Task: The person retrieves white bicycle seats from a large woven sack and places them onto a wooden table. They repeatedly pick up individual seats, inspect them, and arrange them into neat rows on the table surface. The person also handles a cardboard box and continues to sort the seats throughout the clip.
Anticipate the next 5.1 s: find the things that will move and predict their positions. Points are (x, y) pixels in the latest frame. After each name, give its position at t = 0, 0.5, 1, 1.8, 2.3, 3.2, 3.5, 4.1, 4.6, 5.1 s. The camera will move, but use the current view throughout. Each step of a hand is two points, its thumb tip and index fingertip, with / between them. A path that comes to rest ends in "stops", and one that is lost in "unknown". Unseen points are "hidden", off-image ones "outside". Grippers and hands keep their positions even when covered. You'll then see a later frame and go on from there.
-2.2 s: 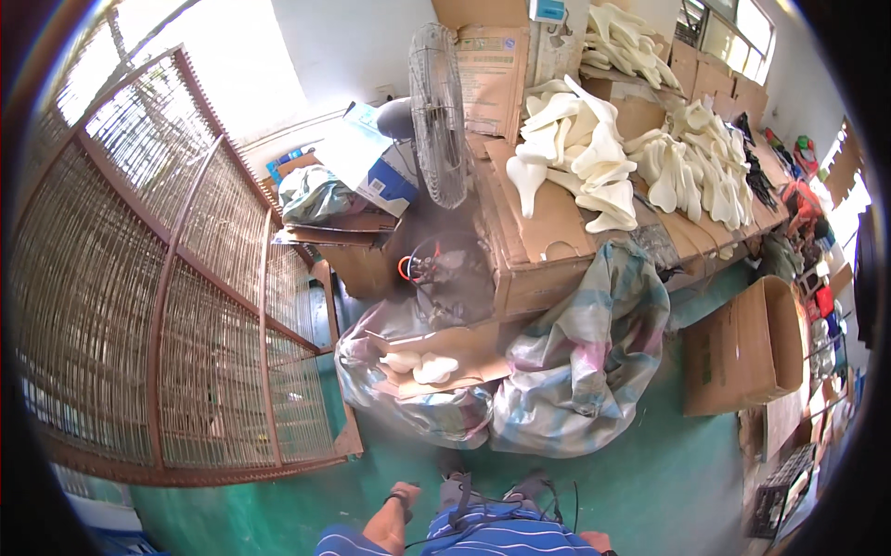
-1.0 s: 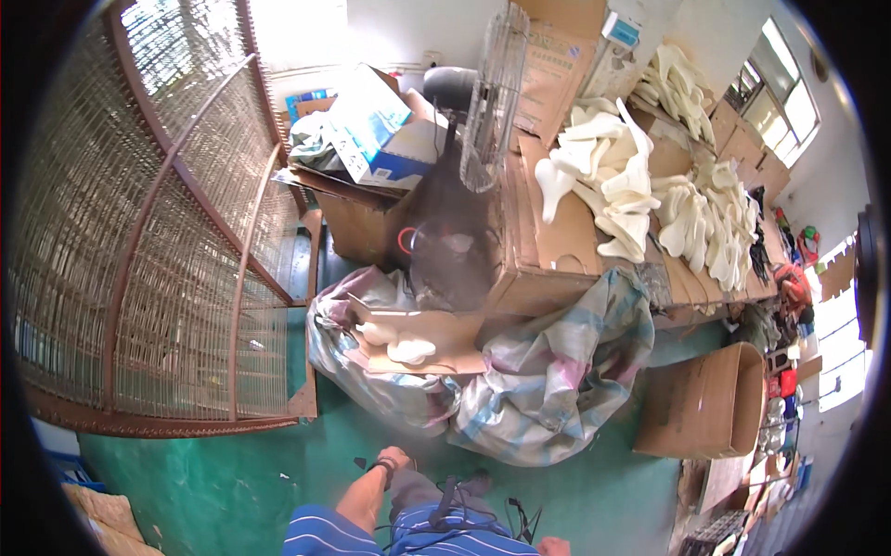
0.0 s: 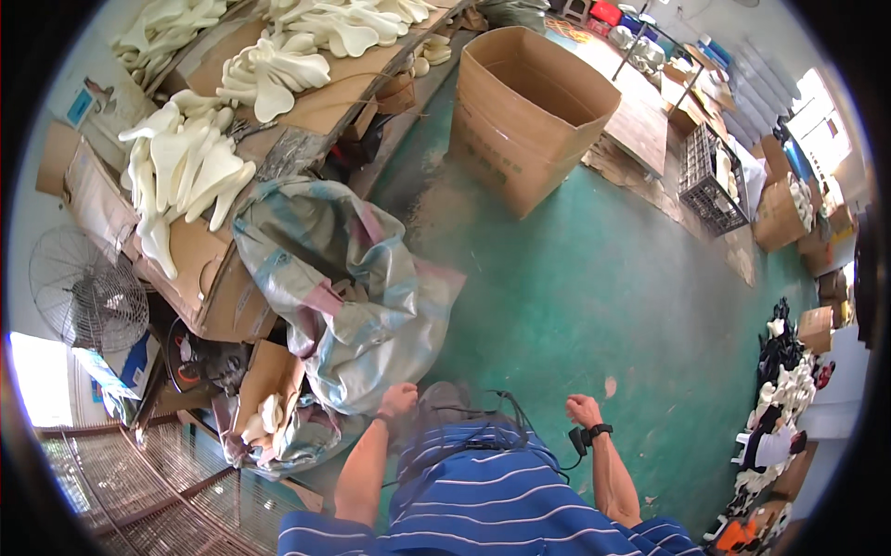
stack of white foam bicycle seats: (299, 68) (299, 68) (299, 68) (299, 68) (299, 68) (304, 92) (309, 90) (326, 54) (323, 61) (312, 54)
left hand: (414, 394)/(417, 390) (432, 356)/(431, 358) (417, 246)/(417, 249) (373, 153)/(369, 157) (294, 86)/(281, 95) (289, 44)/(275, 48) (301, 35)/(286, 39) (303, 35)/(288, 38) (287, 44)/(269, 48) (278, 69)/(262, 77)
right hand: (568, 401)/(566, 399) (571, 365)/(571, 366) (562, 242)/(562, 243) (449, 49)/(444, 46) (420, 44)/(417, 43) (282, 91)/(280, 85) (276, 93)/(276, 81) (300, 55)/(298, 47) (300, 60)/(294, 53) (308, 46)/(304, 39)

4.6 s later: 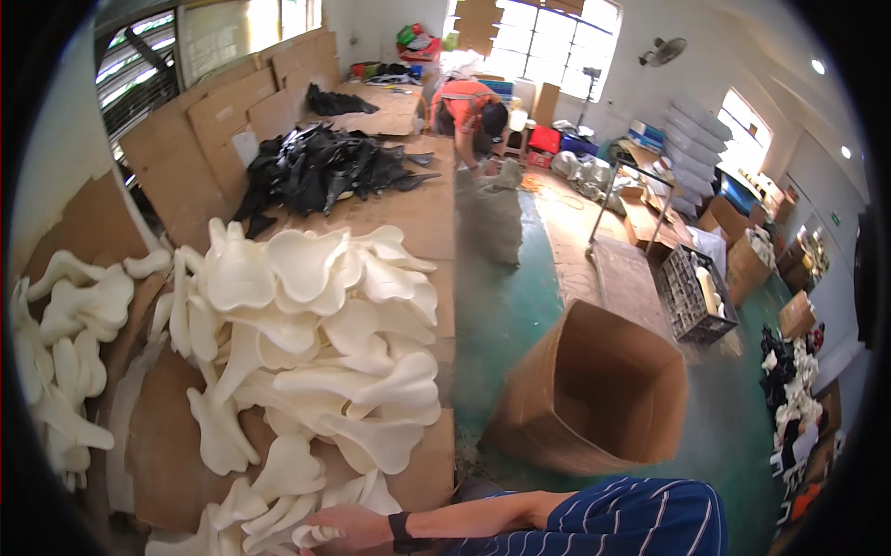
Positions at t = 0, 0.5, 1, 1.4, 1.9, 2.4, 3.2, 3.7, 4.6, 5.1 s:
stack of white foam bicycle seats: (355, 503) (341, 522) (356, 510) (362, 517) (355, 518) (353, 518) (336, 525) (343, 531) (351, 539) (352, 535)
white foam bicycle seat: hidden (280, 519) (280, 514) (307, 520) (328, 521) hidden hidden hidden hidden hidden
white foam bicycle seat: hidden (258, 522) (258, 522) (258, 522) (258, 522) (274, 537) (278, 541) outside outside hidden
left hand: (301, 534)/(266, 532) (290, 532)/(268, 537) (272, 512)/(243, 540) (300, 515)/(265, 530) (320, 523)/(313, 509) (292, 533)/(270, 546) (293, 535)/(272, 526) outside/(283, 545) outside/(322, 551) outside/(320, 547)
right hand: (337, 541)/(308, 519) (350, 538)/(325, 517) (355, 513)/(338, 489) (361, 521)/(344, 497) (354, 526)/(329, 504) (348, 529)/(324, 510) (337, 527)/(310, 508) (367, 542)/(329, 530) outside/(339, 548) outside/(328, 551)

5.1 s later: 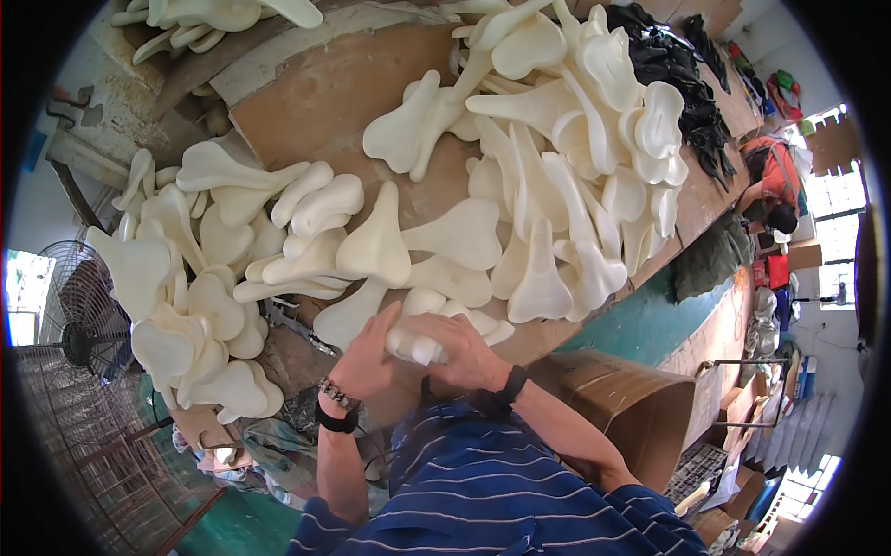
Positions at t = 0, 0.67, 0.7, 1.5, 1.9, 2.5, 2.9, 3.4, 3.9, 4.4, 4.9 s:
stack of white foam bicycle seats: (434, 327) (437, 332) (438, 331) (428, 327) (425, 331) (427, 328) (420, 328) (406, 323) (420, 330) (409, 324) (407, 323)
white foam bicycle seat: (376, 243) (372, 242) (375, 240) (402, 329) hidden hidden hidden hidden hidden hidden hidden
white foam bicycle seat: (348, 316) (348, 316) (348, 316) (348, 316) (348, 316) (346, 313) (334, 310) (332, 326) (337, 277) (312, 258) hidden
white foam bicycle seat with a blemish: (452, 281) (452, 281) (452, 281) (452, 281) (452, 281) (452, 281) (452, 281) (452, 281) (452, 281) (434, 277) (422, 237)
left hand: (390, 356)/(398, 307) (398, 232)/(376, 200) (395, 231)/(374, 199) (406, 359)/(407, 304) (405, 362)/(408, 309) (388, 286)/(388, 259) (330, 304)/(320, 294) (372, 346)/(337, 312) (403, 341)/(374, 322) (406, 338)/(375, 321) (396, 329)/(353, 298)
right hand: (426, 366)/(408, 321) (442, 369)/(421, 333) (442, 370)/(421, 334) (435, 365)/(422, 319) (424, 364)/(403, 321) (418, 367)/(396, 335) (420, 363)/(400, 331) (392, 357)/(378, 315) (425, 335)/(410, 297) (466, 304)/(471, 297) (476, 266)/(478, 266)

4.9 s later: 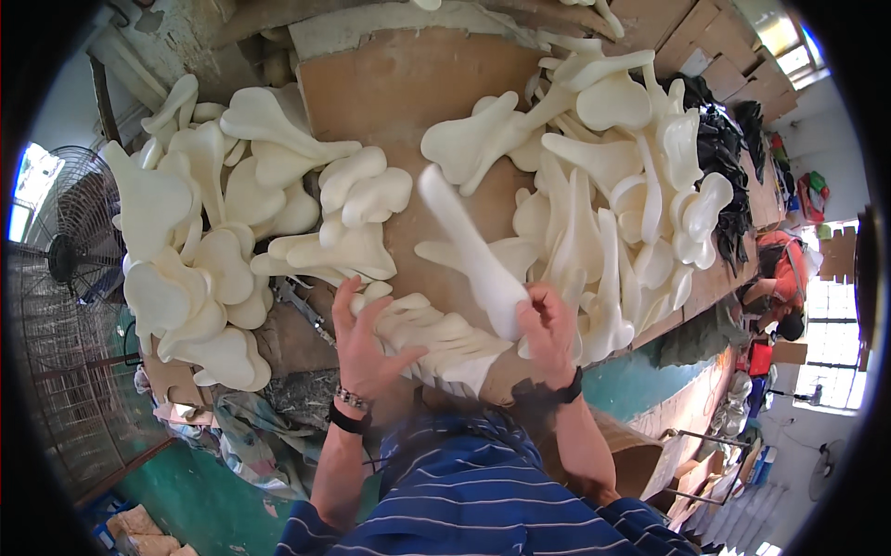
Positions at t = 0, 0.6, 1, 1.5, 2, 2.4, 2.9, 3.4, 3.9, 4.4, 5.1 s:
stack of white foam bicycle seats: (434, 341) (369, 325) (320, 312) (320, 312) (320, 312) (320, 312) (320, 312) (320, 312) (320, 312) (320, 312) (376, 336)
white foam bicycle seat with a blemish: (480, 264) (392, 324) (414, 325) (415, 326) (414, 324) (416, 325) (418, 322) (413, 325) (300, 355) hidden hidden
left hand: (423, 345)/(388, 304) (356, 342)/(361, 303) (418, 348)/(397, 309) (415, 344)/(397, 309) (414, 337)/(399, 306) (422, 349)/(402, 306) (411, 341)/(401, 308) (411, 377)/(387, 310) (291, 384)/(285, 361) (223, 370)/(216, 376) (309, 321)/(282, 309)
right hand: (521, 305)/(521, 304) (442, 358)/(472, 322) (458, 338)/(475, 311) (458, 340)/(474, 316) (454, 343)/(471, 320) (458, 342)/(474, 320) (458, 341)/(473, 318) (457, 332)/(467, 315) (460, 343)/(454, 321) (485, 336)/(480, 322) (431, 384)/(432, 328)

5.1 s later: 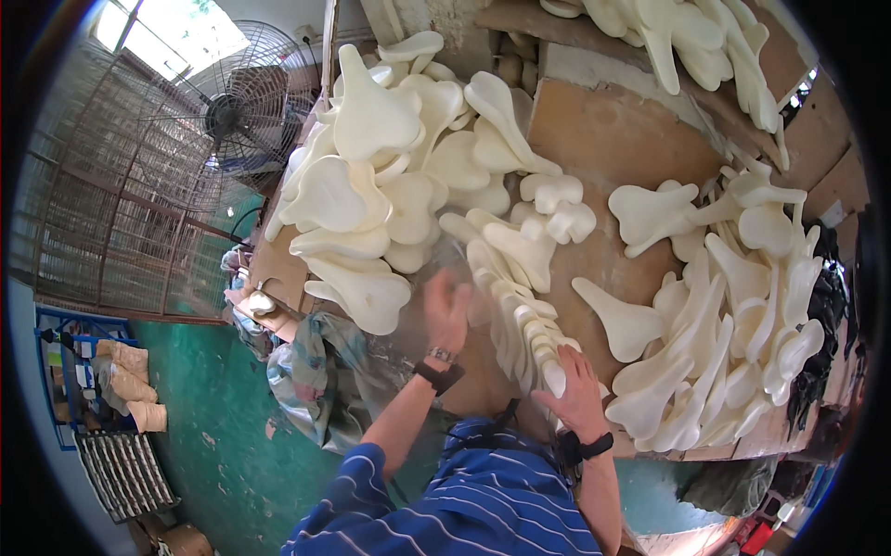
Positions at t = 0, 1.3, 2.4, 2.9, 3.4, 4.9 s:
stack of white foam bicycle seats: (526, 331) (538, 347) stops
white foam bicycle seat: (622, 321) (622, 321) (578, 402) (550, 402) (545, 410) (570, 412)
white foam bicycle seat: (645, 211) (645, 211) (645, 211) (645, 211) (637, 209) (655, 364)
white foam bicycle seat: (457, 278) (455, 357) stops
left hand: (465, 291)/(442, 270) (408, 354)/(407, 335) (455, 290)/(451, 276) (485, 254)/(482, 235) (617, 200)/(618, 174) (614, 376)/(622, 349)
right hand: (537, 396)/(565, 349) (584, 363)/(606, 338) (599, 429)/(598, 406) (571, 402)/(570, 388) (599, 408)/(604, 386) (675, 339)/(687, 335)

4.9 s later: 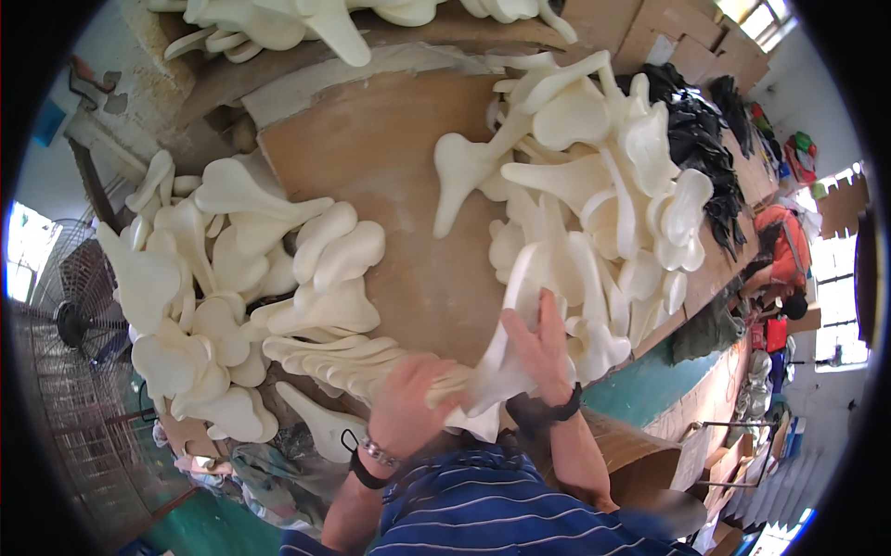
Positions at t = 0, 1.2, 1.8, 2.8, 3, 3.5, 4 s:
white foam bicycle seat: (510, 341) (538, 369) (558, 400) (555, 400) (532, 408) (469, 384) (497, 376)
white foam bicycle seat: (459, 174) (466, 184) (546, 241) (665, 152) stops
left hand: (459, 390)/(448, 363) (398, 247)/(433, 239) (450, 283)/(482, 266) (579, 286)/(594, 246) (379, 354)/(373, 328) (284, 363)/(264, 339) (271, 338)/(240, 321)
right hand: (508, 313)/(528, 292) (537, 374)/(552, 344) (562, 398)/(580, 365) (551, 403)/(570, 372) (531, 431)/(538, 392) (473, 398)/(469, 364) (495, 389)/(498, 357)

